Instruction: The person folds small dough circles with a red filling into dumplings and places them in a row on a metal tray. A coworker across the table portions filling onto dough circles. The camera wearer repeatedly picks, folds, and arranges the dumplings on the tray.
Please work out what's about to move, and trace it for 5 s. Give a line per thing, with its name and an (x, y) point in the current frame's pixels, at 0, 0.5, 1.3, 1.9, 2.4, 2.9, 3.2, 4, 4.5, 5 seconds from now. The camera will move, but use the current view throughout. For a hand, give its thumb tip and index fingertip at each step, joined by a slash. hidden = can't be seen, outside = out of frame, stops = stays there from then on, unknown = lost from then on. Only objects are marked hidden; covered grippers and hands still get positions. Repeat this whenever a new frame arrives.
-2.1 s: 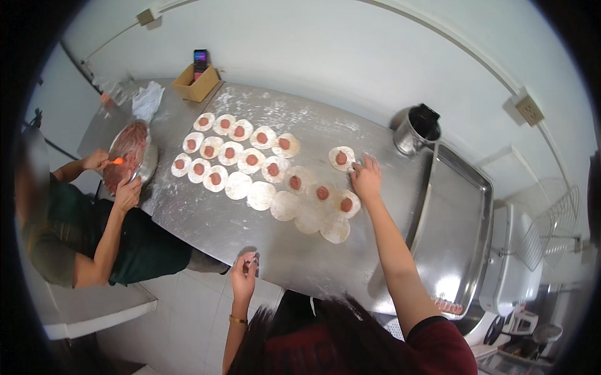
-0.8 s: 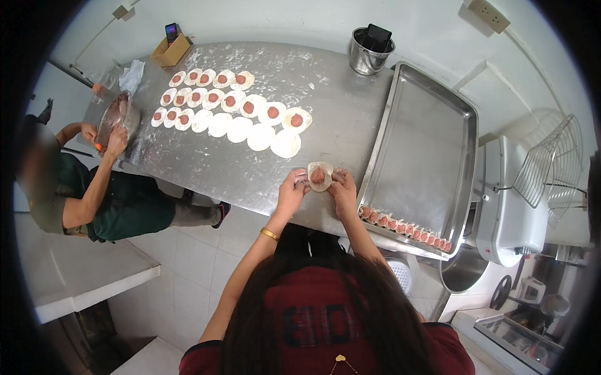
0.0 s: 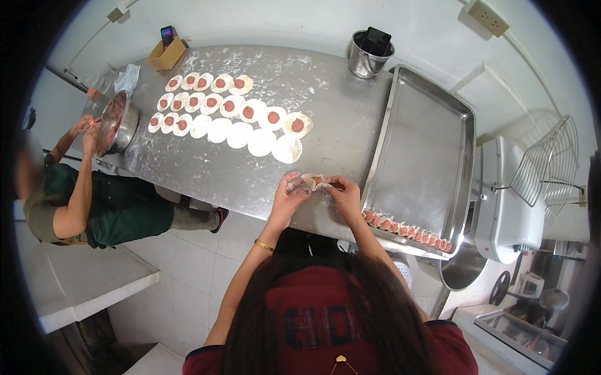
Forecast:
dough circle with red filling: (315, 182) (318, 195) (316, 196) (323, 194) (324, 189) (328, 187) (322, 183) (373, 203) stops
left hand: (307, 190)/(303, 180) (313, 200)/(309, 194) (319, 203)/(314, 194) (321, 201)/(318, 194) (321, 196)/(323, 185) (324, 194)/(325, 183) (321, 190)/(320, 177) (350, 222)/(352, 206) (349, 222)/(351, 204) (320, 202)/(322, 187)
right hand: (325, 190)/(327, 179) (323, 196)/(319, 183) (327, 199)/(320, 194) (335, 195)/(329, 188) (333, 197)/(329, 184) (332, 188)/(332, 185) (333, 188)/(328, 180) (377, 210)/(369, 198) (375, 208)/(366, 198) (373, 172)/(364, 158)

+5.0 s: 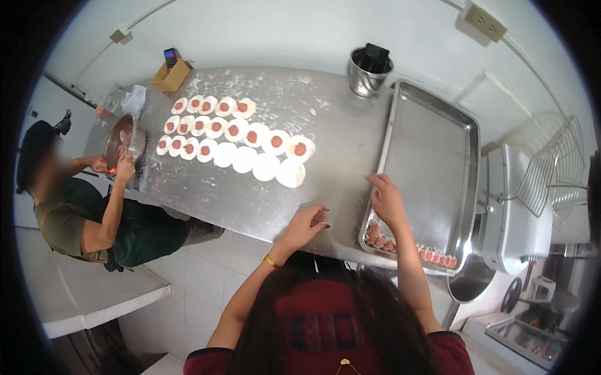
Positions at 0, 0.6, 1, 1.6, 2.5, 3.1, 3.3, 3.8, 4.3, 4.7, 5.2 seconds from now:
dough circle with red filling: (243, 108) (247, 109) (316, 122) (312, 207) (317, 212) (313, 213) (314, 217) (320, 224) stops
left hand: (324, 224)/(326, 210) (241, 236)/(238, 228) (271, 218)/(271, 208) (298, 209)/(294, 206) (305, 217)/(304, 204) (308, 221)/(305, 214) (310, 225)/(307, 214) (319, 229)/(315, 220) (325, 228)/(320, 221) stops
right hand: (375, 193)/(366, 179) (263, 125)/(258, 115) (326, 145)/(325, 132) (330, 215)/(329, 202) (329, 213)/(329, 205) (324, 218)/(323, 208) (327, 219)/(327, 207) (328, 225)/(324, 214) (333, 223)/(328, 218) stops

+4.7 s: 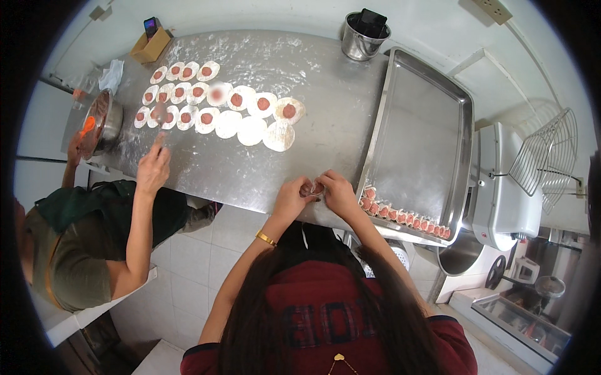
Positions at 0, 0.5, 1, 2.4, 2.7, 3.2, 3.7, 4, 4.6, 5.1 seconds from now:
dough circle with red filling: (314, 188) (315, 189) (314, 189) (321, 180) (322, 180) (312, 181) (381, 175) (370, 182) (363, 189) (365, 190)
left hand: (316, 195)/(309, 187) (316, 194)/(309, 188) (317, 195)/(312, 186) (315, 188)/(315, 175) (317, 185)/(317, 174) (310, 186)/(307, 173) (317, 197)/(317, 184) (344, 203)/(345, 184) (350, 207)/(349, 185) (348, 208)/(347, 184)
right hand: (327, 189)/(319, 185) (326, 191)/(320, 185) (325, 189)/(318, 181) (329, 183)/(324, 171) (330, 183)/(323, 171) (322, 181)/(315, 172) (390, 180)/(386, 170) (381, 186)/(379, 183) (372, 202)/(369, 192) (377, 197)/(368, 185)

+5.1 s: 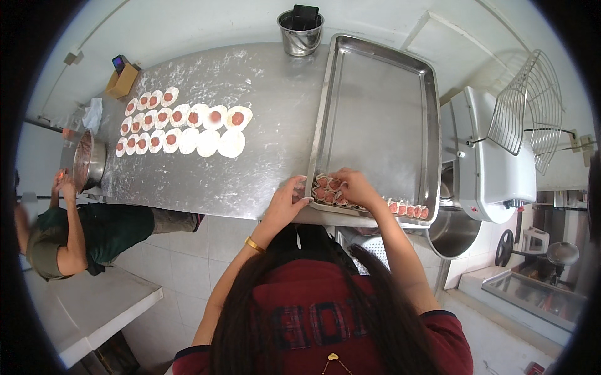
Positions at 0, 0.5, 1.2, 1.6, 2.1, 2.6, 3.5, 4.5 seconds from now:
dough circle with red filling: (334, 183) (338, 186) (337, 189) (337, 189) (335, 187) (344, 188) (356, 189) hidden
left hand: (308, 201)/(303, 178) (308, 199)/(305, 175) (308, 198)/(306, 189) (315, 202)/(314, 193) (314, 204)/(313, 192) (319, 205)/(318, 192) (297, 201)/(299, 189) (201, 231)/(198, 223)
right hand: (340, 186)/(328, 175) (338, 186)/(325, 175) (431, 184)/(443, 178) (440, 171)/(445, 164) (353, 183)/(342, 176) (353, 188)/(344, 182) (359, 190)/(354, 185) (192, 112)/(188, 100)

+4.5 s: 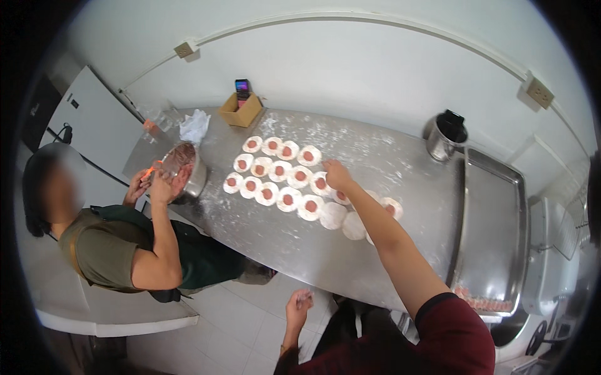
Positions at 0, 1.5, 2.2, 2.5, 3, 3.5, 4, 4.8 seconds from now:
dough circle with red filling: (309, 156) (406, 259) (411, 260) (415, 262) (415, 265) (413, 275) stops
left hand: (308, 299)/(307, 290) (393, 259)/(389, 257) (398, 267)/(402, 255) (404, 265)/(404, 258) (404, 269)/(405, 263) (406, 278)/(404, 267) (409, 281)/(405, 273) (407, 282)/(407, 272)
right hand: (325, 177)/(322, 163) (416, 263)/(419, 256) (415, 268)/(415, 257) (418, 264)/(418, 259) (416, 271)/(418, 262) (416, 278)/(416, 265) (418, 280)/(415, 270) (419, 279)/(415, 271)

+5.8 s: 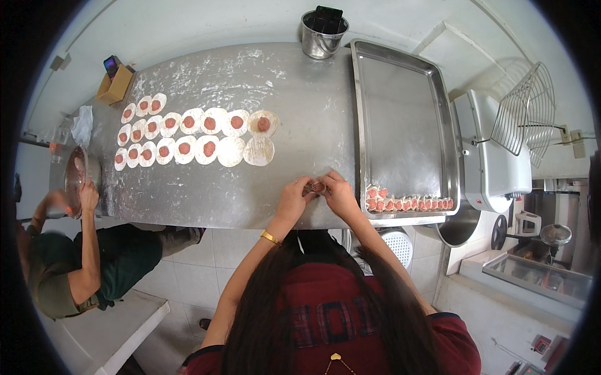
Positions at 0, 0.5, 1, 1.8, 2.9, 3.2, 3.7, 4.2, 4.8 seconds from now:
dough circle with red filling: (316, 187) (365, 174) (384, 191) (382, 192) hidden hidden hidden hidden hidden
dough circle with red filling: (157, 104) (157, 104) (157, 104) (157, 104) (157, 104) (164, 104) (180, 97) (285, 105) (318, 144)
dough circle with red filling: (144, 106) (144, 106) (144, 106) (144, 106) (144, 106) (144, 106) (166, 87) (279, 83) (326, 120)
left hand: (312, 193)/(311, 181) (311, 199)/(309, 188) (353, 209)/(349, 189) (354, 209)/(346, 189) (199, 206)/(194, 202) (207, 204)/(201, 198) (168, 179)/(163, 174) (127, 127)/(126, 129) (121, 118)/(127, 113)
right hand: (325, 193)/(317, 182) (368, 181)/(365, 168) (389, 195)/(381, 185) (386, 189)/(375, 184) (248, 96)/(234, 91) (172, 91)/(162, 91) (196, 88)/(187, 82) (308, 111)/(303, 97) (336, 158)/(337, 140)

